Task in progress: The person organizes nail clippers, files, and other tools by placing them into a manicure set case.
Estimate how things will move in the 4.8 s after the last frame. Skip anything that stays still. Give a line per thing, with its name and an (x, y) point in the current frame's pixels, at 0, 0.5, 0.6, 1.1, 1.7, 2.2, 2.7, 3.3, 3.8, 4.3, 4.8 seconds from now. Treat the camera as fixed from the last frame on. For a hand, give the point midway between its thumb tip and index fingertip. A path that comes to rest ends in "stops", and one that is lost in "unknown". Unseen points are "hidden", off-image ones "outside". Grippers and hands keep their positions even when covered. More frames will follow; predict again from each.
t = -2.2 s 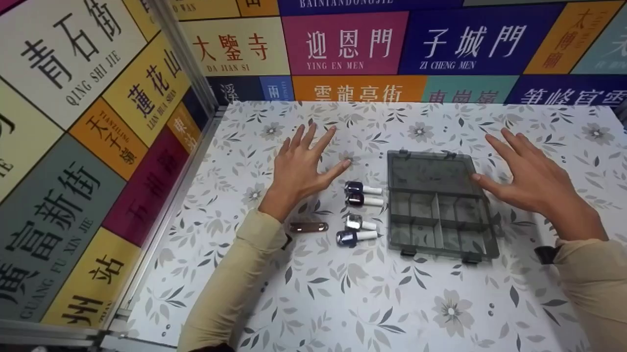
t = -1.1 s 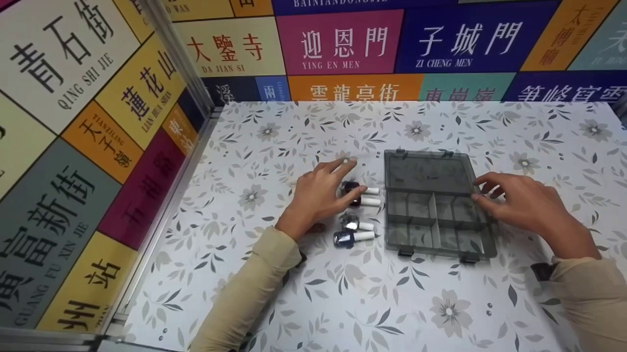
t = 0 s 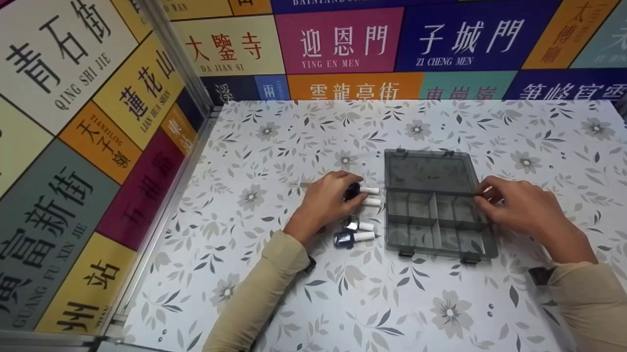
navy nail polish bottle with white cap: (362, 189) (362, 189) (363, 189) (364, 187) (364, 186) (364, 185) (370, 182) (387, 186) (400, 188) (411, 187) (417, 193)
left hand: (370, 183) (369, 186) (368, 185) (368, 183) (366, 183) (367, 180) (372, 178) (388, 181) (399, 182) (411, 183) (418, 189)

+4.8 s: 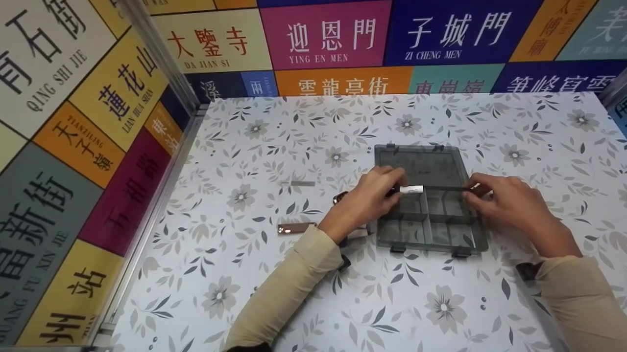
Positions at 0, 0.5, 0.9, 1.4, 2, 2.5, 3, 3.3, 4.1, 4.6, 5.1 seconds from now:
navy nail polish bottle with white cap: (409, 189) (407, 192) (404, 196) (395, 196) stops
dark red nail polish bottle with white cap: (351, 194) (351, 194) (351, 194) (351, 194) (351, 194) (348, 193) (350, 193) (354, 192) (377, 187) (398, 192) (403, 198)
left hand: (409, 185) (406, 187) (399, 186) (383, 179) (365, 181) (358, 190) (356, 191) (357, 189) (378, 186) (400, 191) (406, 196)

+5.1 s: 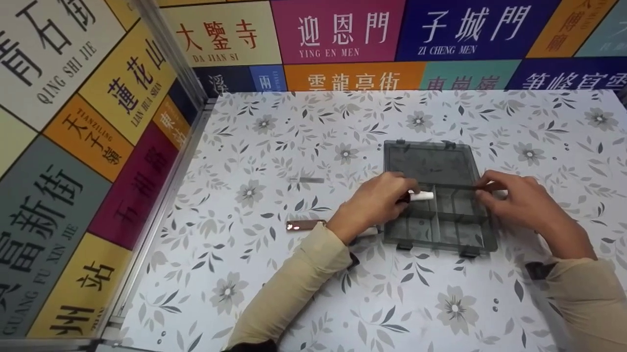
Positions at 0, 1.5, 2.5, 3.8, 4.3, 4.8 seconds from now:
dark red nail polish bottle with white cap: (416, 197) (407, 207) stops
left hand: (418, 194) (391, 185) (314, 175) (299, 175) (299, 176) (302, 170)

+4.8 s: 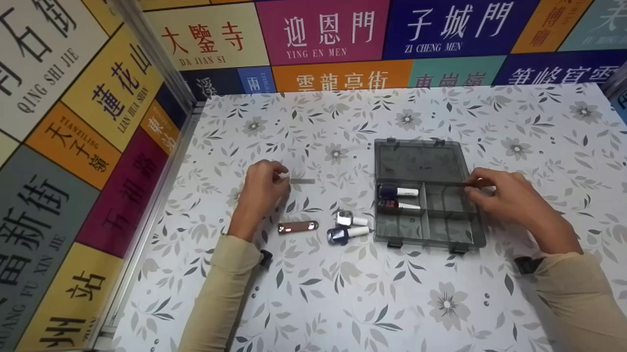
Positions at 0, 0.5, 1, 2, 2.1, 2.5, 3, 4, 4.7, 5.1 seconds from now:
left hand: (293, 172) (310, 165) (324, 163) (371, 166) (378, 167) (406, 174) (432, 184) (441, 191) (422, 185) (401, 185)

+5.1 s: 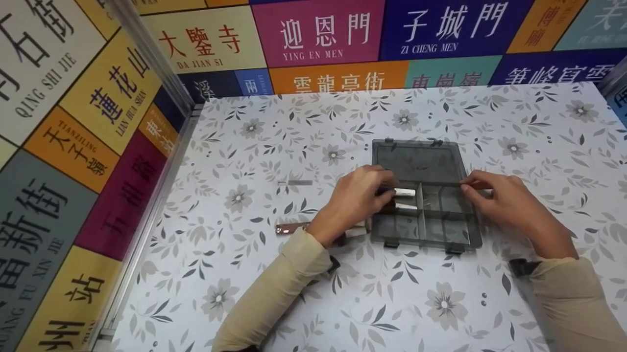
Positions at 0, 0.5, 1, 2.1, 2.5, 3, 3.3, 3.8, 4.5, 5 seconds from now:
left hand: (398, 186) (373, 180) (349, 180) (313, 178) (302, 180) (296, 186) (296, 185) (295, 189) (300, 185) (307, 179)

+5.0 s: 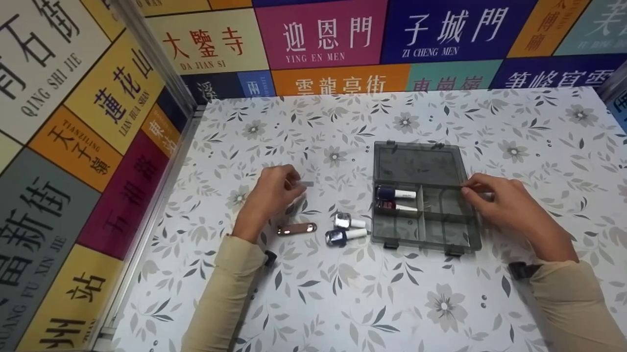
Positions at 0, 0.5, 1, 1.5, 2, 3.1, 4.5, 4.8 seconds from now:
left hand: (308, 180) (319, 178) (333, 174) (350, 171) (374, 174) (416, 189) (433, 198) (427, 197)

